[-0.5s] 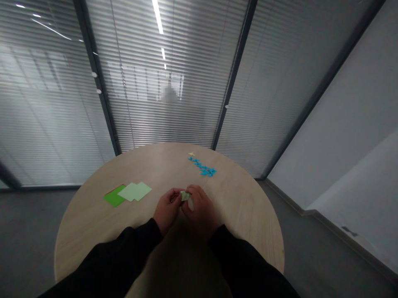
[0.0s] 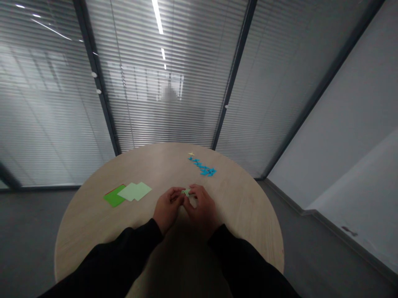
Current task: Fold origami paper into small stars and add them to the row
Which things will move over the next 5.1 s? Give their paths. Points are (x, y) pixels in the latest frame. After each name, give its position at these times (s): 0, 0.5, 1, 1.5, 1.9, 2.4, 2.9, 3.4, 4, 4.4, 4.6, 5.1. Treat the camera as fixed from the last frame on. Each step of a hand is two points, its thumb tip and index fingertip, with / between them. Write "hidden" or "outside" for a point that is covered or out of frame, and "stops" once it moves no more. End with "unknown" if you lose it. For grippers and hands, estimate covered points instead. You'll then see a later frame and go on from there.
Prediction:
light green folded origami paper: (187, 193) (188, 195) (186, 197) (184, 196) (184, 199) (185, 201) (185, 196) stops
left hand: (186, 195)/(185, 191) (188, 196)/(188, 194) (187, 196)/(186, 193) (186, 196)/(185, 192) (187, 195)/(187, 195) (188, 196)/(188, 196) (188, 196)/(185, 196) (191, 206)/(190, 195) (187, 200)/(187, 192) stops

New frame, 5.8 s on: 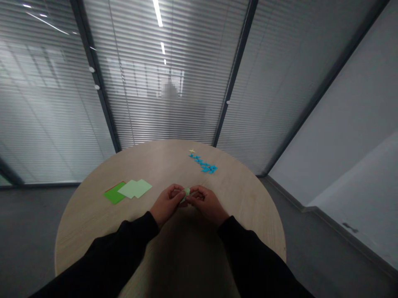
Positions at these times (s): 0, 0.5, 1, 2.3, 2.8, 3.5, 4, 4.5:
right hand: (186, 198)/(188, 194) (187, 196)/(188, 194) (185, 199)/(189, 195) (188, 196)/(190, 192) (191, 191)/(190, 191) (192, 188)/(190, 192) (190, 191)/(191, 193) (193, 190)/(194, 194)

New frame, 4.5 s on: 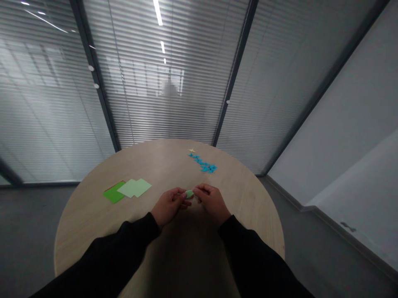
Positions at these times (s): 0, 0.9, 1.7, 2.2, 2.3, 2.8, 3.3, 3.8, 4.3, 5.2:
right hand: (193, 189)/(194, 193) (189, 193)/(189, 198) (187, 197)/(192, 200) (186, 196)/(191, 200) (186, 196)/(192, 201) (185, 198)/(189, 202) (185, 195)/(189, 200) (186, 193)/(187, 198) (188, 191)/(188, 193) (189, 190)/(191, 196)

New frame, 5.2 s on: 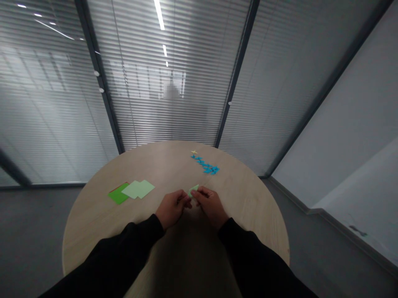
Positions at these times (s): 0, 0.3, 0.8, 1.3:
left hand: (190, 197)/(190, 205) (190, 196)/(190, 203) (188, 190)/(187, 193) (187, 189)/(185, 189)

